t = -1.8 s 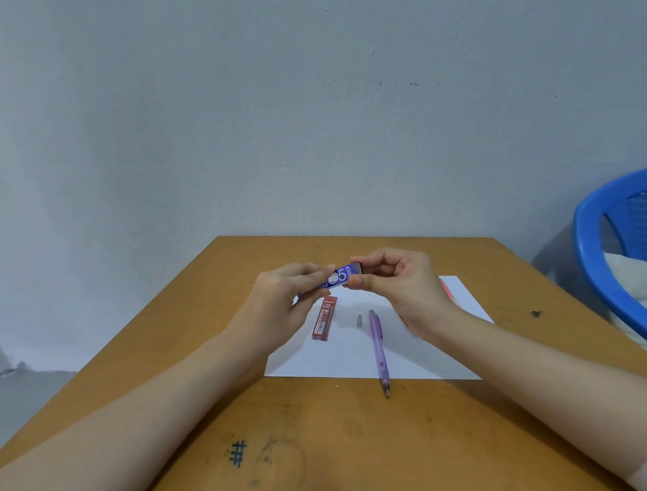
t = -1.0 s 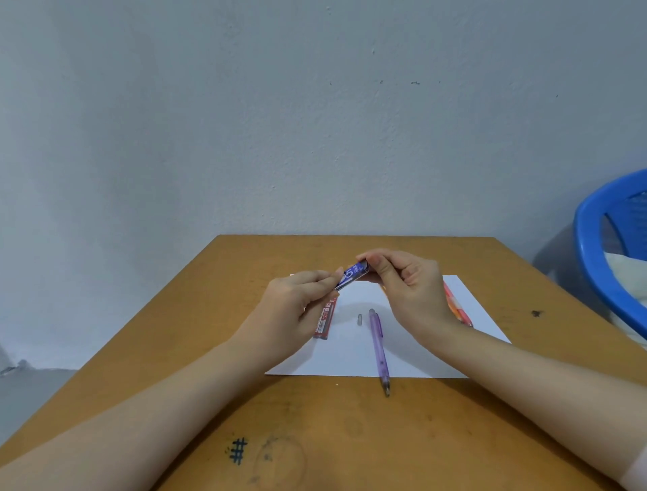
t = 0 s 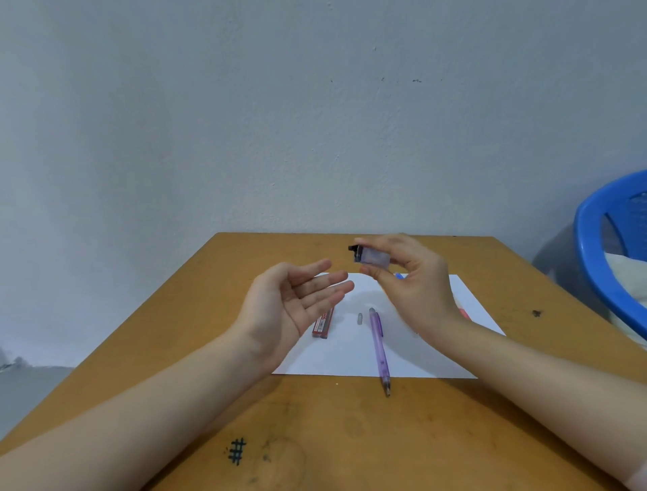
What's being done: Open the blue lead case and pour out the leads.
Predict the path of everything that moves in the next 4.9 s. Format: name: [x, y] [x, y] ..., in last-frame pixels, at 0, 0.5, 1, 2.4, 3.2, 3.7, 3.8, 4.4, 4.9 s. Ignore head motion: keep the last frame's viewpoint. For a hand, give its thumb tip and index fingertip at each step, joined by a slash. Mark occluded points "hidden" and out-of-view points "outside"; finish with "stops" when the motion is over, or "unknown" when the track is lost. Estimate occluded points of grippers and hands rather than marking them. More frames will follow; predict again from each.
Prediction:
blue lead case: [378, 258] [368, 258] [361, 260] [364, 259] [357, 265] [362, 267] [363, 268] [372, 264] [368, 262]
thin pencil lead: hidden hidden hidden hidden hidden [331, 263] [327, 262] [309, 264] [313, 281]
left hand: [310, 277]/[336, 267] [305, 262]/[344, 262] [301, 257]/[343, 259] [305, 262]/[348, 265] [335, 280]/[333, 267] [325, 265]/[322, 258] [320, 259]/[319, 253] [298, 251]/[296, 230] [306, 257]/[301, 237]
right hand: [360, 263]/[357, 237] [368, 256]/[373, 217] [372, 248]/[359, 231] [379, 245]/[364, 224] [355, 263]/[348, 239] [355, 270]/[350, 239] [356, 271]/[350, 240] [361, 266]/[360, 229] [357, 263]/[365, 216]

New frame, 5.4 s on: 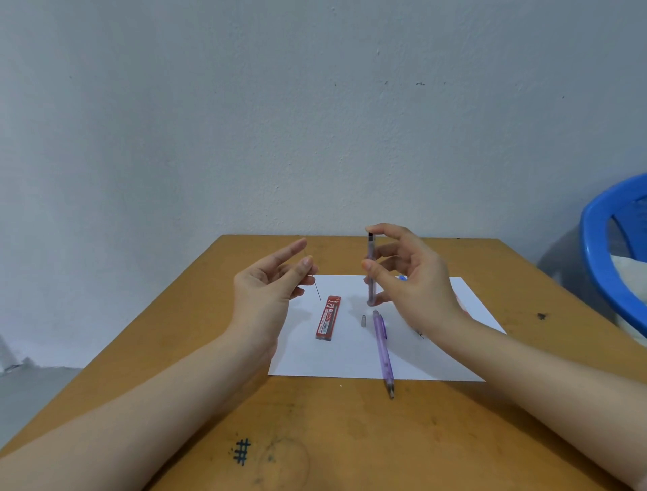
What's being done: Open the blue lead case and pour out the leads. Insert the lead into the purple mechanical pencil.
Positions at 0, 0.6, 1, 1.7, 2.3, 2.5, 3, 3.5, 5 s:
blue lead case: [371, 269] [355, 295] [347, 309] [348, 323] stops
purple mechanical pencil: [384, 352] [384, 352] [384, 352] [384, 352] [384, 352] [384, 352] [396, 344] [362, 291] [355, 291]
thin pencil lead: [315, 284] [315, 285] [317, 289] [318, 290] [317, 289] [315, 286] [319, 287] [318, 275] [321, 267]
left hand: [309, 261]/[305, 240] [310, 260]/[306, 241] [311, 261]/[308, 242] [314, 264]/[311, 244] [311, 263]/[308, 242] [310, 261]/[307, 242] [308, 259]/[305, 240] [301, 250]/[293, 234] [316, 260]/[309, 248]
right hand: [363, 262]/[366, 229] [356, 285]/[357, 259] [345, 295]/[338, 275] [342, 304]/[341, 291] [357, 304]/[352, 282] [362, 329]/[366, 290] [378, 325]/[378, 310] [359, 291]/[342, 268] [350, 291]/[333, 264]

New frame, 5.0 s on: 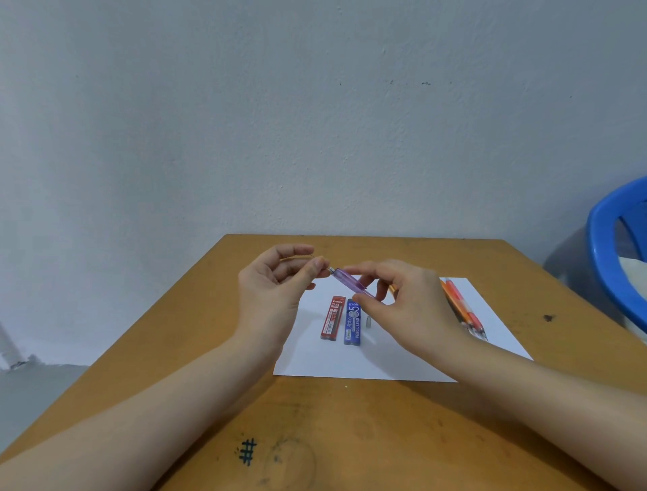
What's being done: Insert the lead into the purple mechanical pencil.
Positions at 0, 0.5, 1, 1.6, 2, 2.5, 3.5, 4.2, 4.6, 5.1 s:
purple mechanical pencil: [362, 292] [361, 289] [345, 290] [306, 304] [328, 266] [346, 279] [344, 289] [390, 291] [404, 299] [405, 301]
small silver pencil cap: [368, 321] [368, 321] [368, 321] [368, 320] [361, 298] [356, 271] [367, 264] hidden hidden hidden
left hand: [322, 260]/[315, 248] [340, 275]/[333, 254] [326, 259]/[317, 243] [318, 258]/[322, 242] [331, 268]/[334, 253] [348, 285]/[347, 276] [347, 292]/[355, 273] [363, 300]/[374, 328] [368, 288]/[415, 375] [364, 282]/[420, 375]
right hand: [355, 291]/[339, 264] [351, 291]/[345, 257] [339, 299]/[348, 250] [358, 319]/[353, 306] [362, 299]/[356, 292] [360, 271]/[351, 263] [358, 273]/[353, 268] [408, 237]/[396, 243] [419, 237]/[439, 266] [419, 245]/[441, 269]

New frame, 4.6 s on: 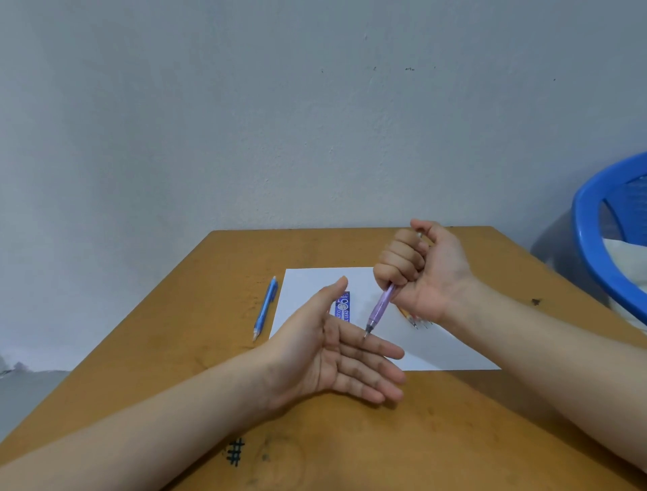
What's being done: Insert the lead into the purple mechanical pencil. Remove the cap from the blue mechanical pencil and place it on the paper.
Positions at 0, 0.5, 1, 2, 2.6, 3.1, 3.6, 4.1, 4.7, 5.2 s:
purple mechanical pencil: [390, 289] [392, 290] [392, 291] [361, 258] [389, 285] [387, 290] [390, 293] [385, 295] [376, 297] [376, 297]
blue mechanical pencil: [265, 308] [265, 308] [265, 308] [265, 308] [265, 308] [265, 308] [265, 308] [265, 308] [253, 292] [263, 272]
small clear pencil cap: hidden hidden hidden hidden hidden hidden hidden hidden [264, 277] [275, 258]
left hand: [353, 279]/[402, 365] [349, 273]/[408, 365] [350, 273]/[408, 366] [348, 290]/[380, 332] [334, 307]/[332, 276] [342, 321]/[330, 283] [344, 322]/[331, 283] [308, 286]/[313, 264] [264, 287]/[256, 268] [265, 272]/[264, 260]
right hand: [405, 225]/[425, 254] [405, 233]/[426, 257] [406, 238]/[429, 255] [352, 259]/[340, 248] [371, 288]/[373, 258] [378, 298]/[377, 263] [368, 289]/[379, 273] [331, 311]/[324, 275] [313, 338]/[304, 296] [313, 336]/[307, 294]

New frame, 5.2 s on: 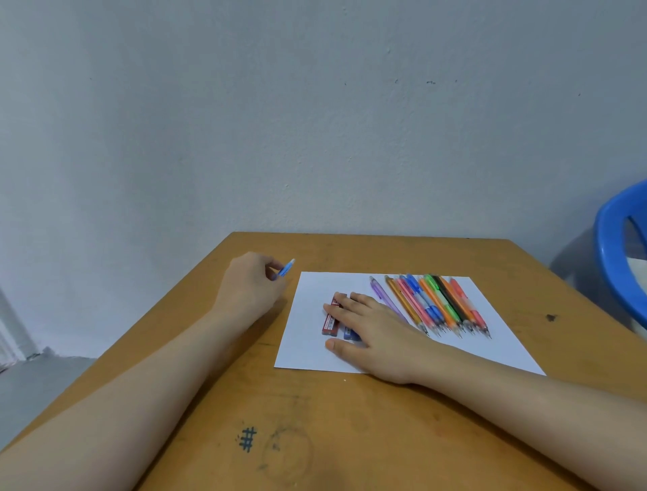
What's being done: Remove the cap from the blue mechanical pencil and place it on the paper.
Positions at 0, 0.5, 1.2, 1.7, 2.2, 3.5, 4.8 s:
blue mechanical pencil: [281, 273] [308, 273] [326, 282] [327, 280] [315, 280] [324, 284] [319, 282]
small clear pencil cap: [292, 261] [339, 258] [362, 272] [366, 271] [372, 270] hidden [378, 327]
left hand: [282, 274]/[281, 262] [313, 272]/[322, 260] [333, 284]/[342, 272] [337, 283]/[343, 271] [322, 277]/[332, 265] [330, 283]/[338, 273] [326, 280]/[335, 271]
right hand: [325, 337]/[321, 297] [345, 295]/[337, 271] [360, 270]/[358, 268] [364, 267]/[362, 270] [374, 268]/[371, 269] [363, 271]/[360, 262] [374, 326]/[378, 327]

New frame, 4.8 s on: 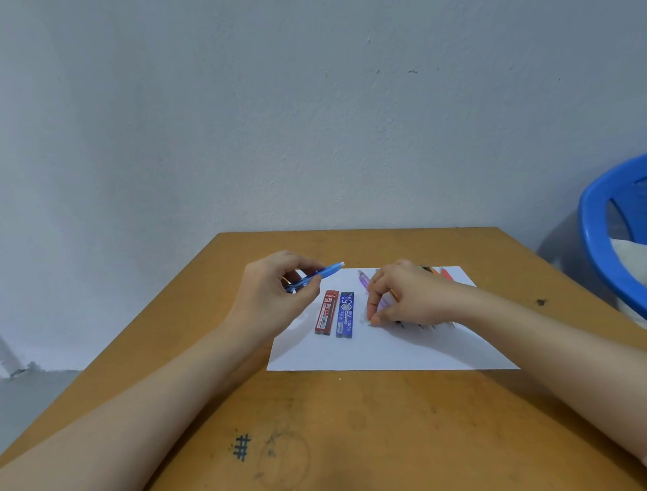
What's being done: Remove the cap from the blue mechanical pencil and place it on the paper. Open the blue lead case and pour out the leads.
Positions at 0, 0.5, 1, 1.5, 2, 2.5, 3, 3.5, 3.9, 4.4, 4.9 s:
blue lead case: [346, 315] [346, 315] [346, 315] [346, 315] [346, 315] [346, 315] [344, 314] [341, 303] [340, 268] [326, 260] [329, 267]
blue mechanical pencil: [307, 280] [328, 275] [352, 295] [392, 340] [388, 356] [397, 359] stops
left hand: [315, 277]/[324, 267] [326, 284]/[337, 259] [352, 291]/[356, 270] [316, 294]/[310, 270] [320, 305]/[308, 280] [321, 305]/[308, 279] [321, 305]/[308, 278] [318, 298]/[310, 276] [338, 282]/[334, 255] [323, 273]/[319, 247] [329, 280]/[322, 251]
right hand: [366, 321]/[370, 322] [355, 269]/[352, 256] [358, 253]/[357, 245] [376, 298]/[377, 295] [372, 309]/[375, 313] [340, 298]/[340, 280] [332, 327]/[344, 286] [335, 283]/[337, 267] [356, 255]/[366, 251] [356, 264]/[353, 241] [359, 271]/[354, 250]

